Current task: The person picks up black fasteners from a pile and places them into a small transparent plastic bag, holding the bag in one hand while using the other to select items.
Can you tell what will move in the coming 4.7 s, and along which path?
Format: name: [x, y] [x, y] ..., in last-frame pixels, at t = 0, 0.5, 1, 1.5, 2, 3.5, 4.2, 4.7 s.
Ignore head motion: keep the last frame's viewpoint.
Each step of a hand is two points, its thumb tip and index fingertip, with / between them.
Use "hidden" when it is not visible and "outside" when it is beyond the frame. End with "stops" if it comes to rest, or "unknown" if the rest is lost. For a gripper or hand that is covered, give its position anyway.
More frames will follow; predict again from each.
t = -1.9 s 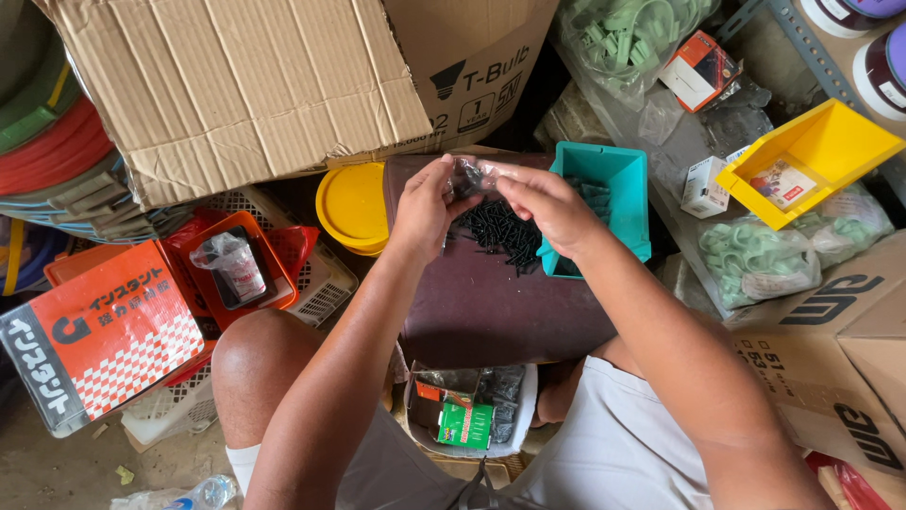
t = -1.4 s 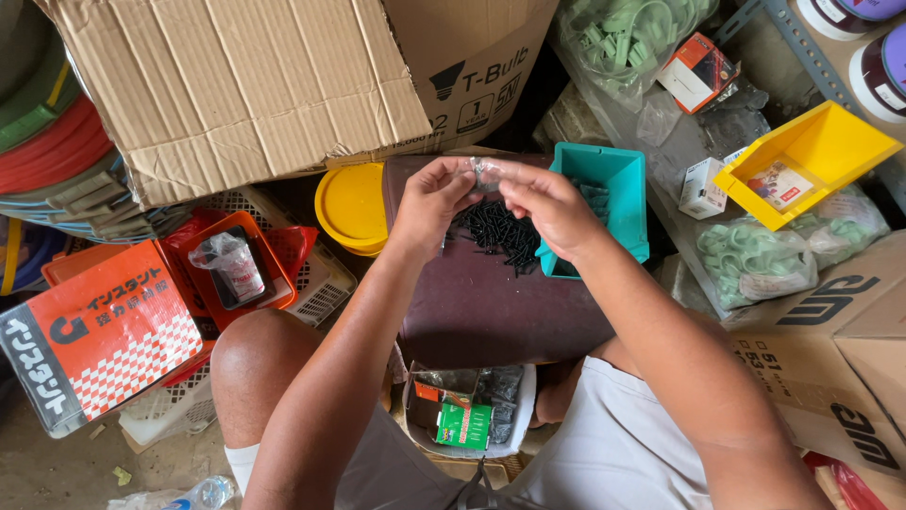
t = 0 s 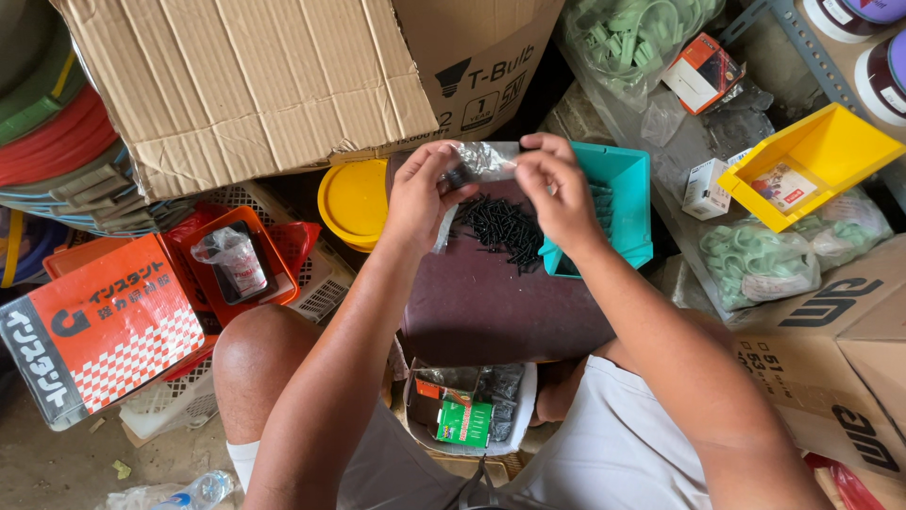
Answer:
small clear plastic bag of black fasteners: [480, 162] [458, 159] [461, 157] [480, 161] [488, 169] [498, 172] [492, 176] [488, 169]
left hand: [447, 146]/[458, 145] [423, 149]/[430, 151] [425, 147]/[432, 148] [441, 148]/[452, 146] [460, 157]/[468, 157] [472, 154]/[482, 155] [463, 149]/[480, 150] [457, 145]/[474, 143]
right hand: [523, 167]/[512, 166] [491, 249]/[489, 245] [487, 223]/[486, 227] [541, 155]/[535, 142] [529, 156]/[516, 151] [498, 189]/[503, 161] [486, 202]/[491, 164] [487, 202]/[490, 159]

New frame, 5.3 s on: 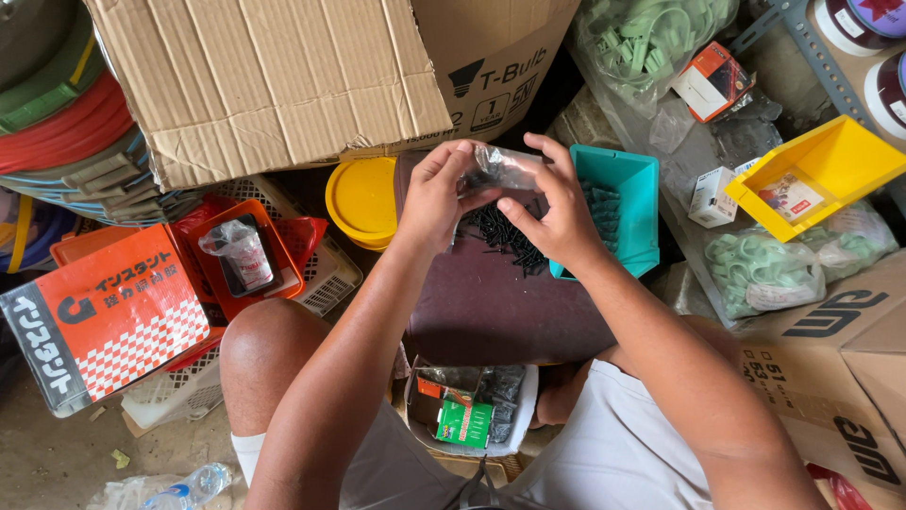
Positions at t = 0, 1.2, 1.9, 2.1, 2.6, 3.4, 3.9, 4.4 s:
small clear plastic bag of black fasteners: [500, 169] [481, 156] [495, 163] [493, 168] [492, 172] [480, 159] [480, 156] [487, 155]
left hand: [467, 142]/[484, 143] [442, 139]/[456, 137] [457, 149]/[471, 146] [461, 152]/[475, 148] [462, 151]/[478, 149] [443, 145]/[455, 141] stops
right hand: [500, 201]/[508, 159] [490, 240]/[497, 238] [536, 163]/[537, 149] [516, 166]/[515, 149] [501, 183]/[495, 157] [511, 236]/[510, 238] [497, 243]/[486, 239] [569, 148]/[567, 131]

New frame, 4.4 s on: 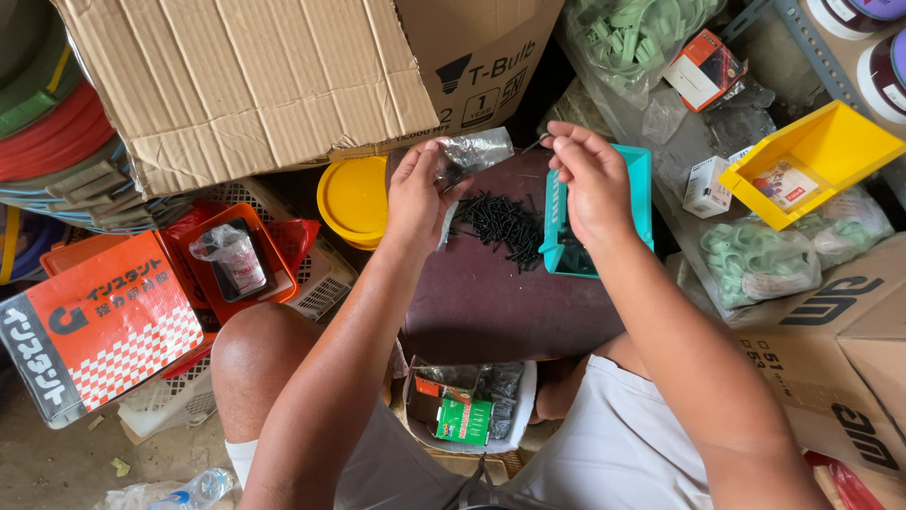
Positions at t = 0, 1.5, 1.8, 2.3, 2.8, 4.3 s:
small clear plastic bag of black fasteners: [474, 153] [491, 169] [488, 172] [485, 170] [471, 157] [471, 157]
left hand: [431, 147]/[444, 142] [465, 149]/[481, 148] [467, 153]/[484, 150] [461, 150]/[477, 149] [431, 145]/[444, 139] [429, 151]/[441, 144]
right hand: [556, 143]/[553, 126] [497, 177]/[503, 158] [502, 170]/[503, 161] [500, 178]/[495, 165] [502, 200]/[503, 196] [484, 244]/[489, 243]

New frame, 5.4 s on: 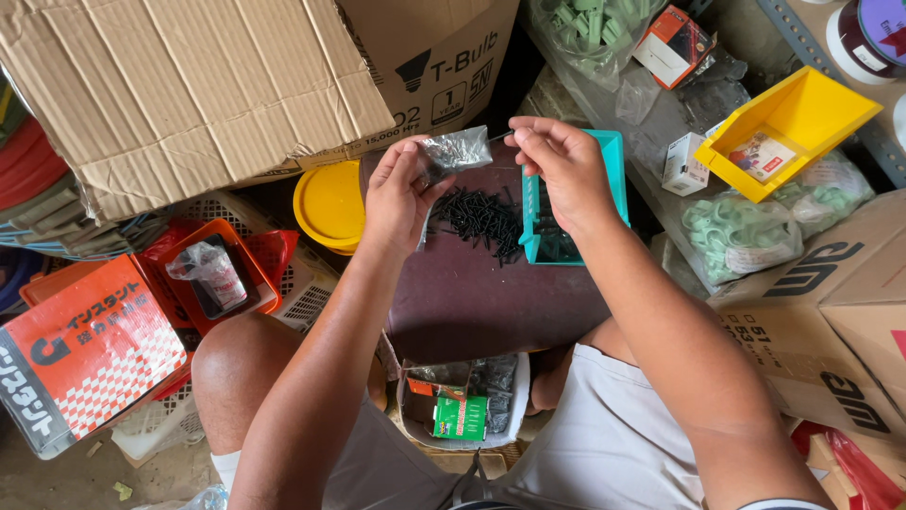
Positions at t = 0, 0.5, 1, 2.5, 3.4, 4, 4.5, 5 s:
small clear plastic bag of black fasteners: [456, 152] [456, 155] [457, 162] [458, 160] [456, 163] [453, 162] [465, 165] [466, 167]
left hand: [410, 146]/[423, 137] [411, 148]/[426, 141] [423, 148]/[438, 140] [427, 150]/[437, 141] [432, 154]/[439, 150] [435, 155]/[437, 150] [445, 161]/[444, 154] [445, 154]/[448, 153]
right hand: [518, 134]/[514, 122] [509, 140]/[517, 128] [484, 152]/[481, 140] [482, 169]/[478, 149] [470, 181]/[467, 157] [459, 186]/[460, 156] [466, 185]/[462, 155] [470, 185]/[466, 159]

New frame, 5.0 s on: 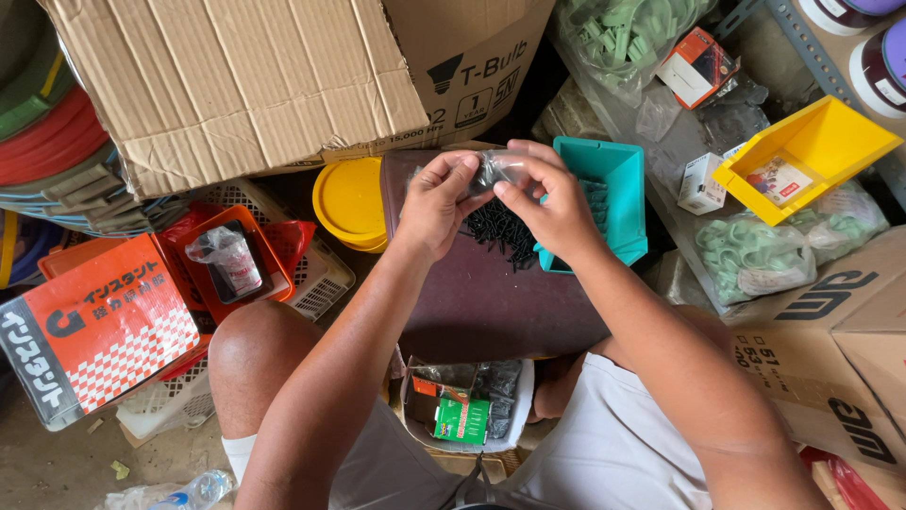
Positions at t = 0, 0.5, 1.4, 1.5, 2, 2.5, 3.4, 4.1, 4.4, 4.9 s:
small clear plastic bag of black fasteners: [495, 170] [494, 175] [468, 154] [469, 155] [470, 154] [478, 157] [481, 168] [497, 169] [489, 172] [475, 161]
left hand: [476, 156]/[479, 155] [481, 163]/[479, 163] [432, 146]/[441, 143] [433, 147]/[440, 143] [434, 148]/[440, 142] [442, 147]/[450, 144] [466, 159]/[465, 152] [480, 166]/[476, 164] [472, 160]/[471, 159] [440, 147]/[448, 145]
right hand: [499, 188]/[497, 162] [502, 182]/[501, 172] [496, 215]/[492, 221] [492, 231]/[490, 232] [488, 225]/[490, 222] [547, 140]/[552, 127] [503, 171]/[494, 154] [495, 175]/[498, 164] [495, 179]/[494, 170] [489, 187]/[489, 179]

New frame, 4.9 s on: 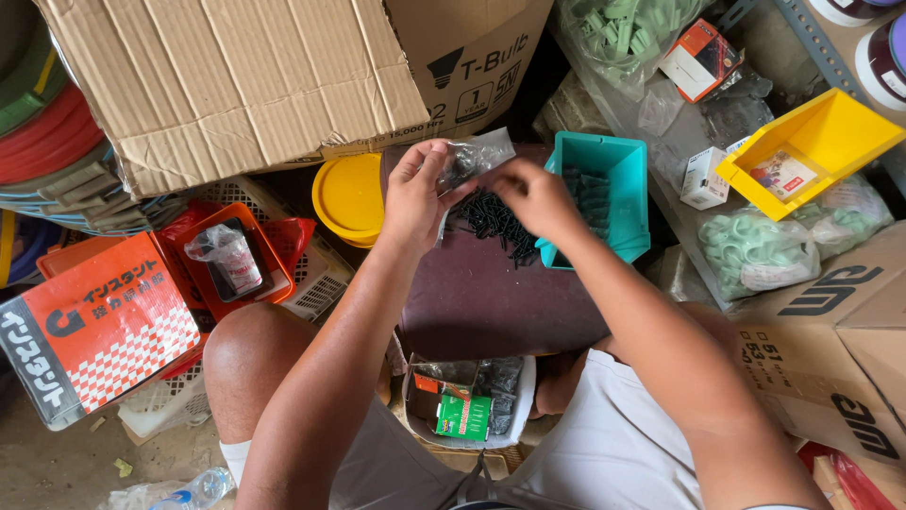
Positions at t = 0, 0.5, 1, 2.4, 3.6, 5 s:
small clear plastic bag of black fasteners: [477, 157] [472, 155] [472, 154] [485, 166] [490, 185] [473, 155]
left hand: [442, 144]/[449, 142] [435, 146]/[442, 142] [436, 145]/[444, 140] [469, 156]/[464, 149] [485, 166]/[483, 167] [439, 145]/[448, 142]
right hand: [491, 184]/[491, 176] [469, 234]/[472, 233] [477, 204]/[477, 206] [508, 153]/[505, 148] [496, 169]/[501, 162] [474, 223]/[480, 219]

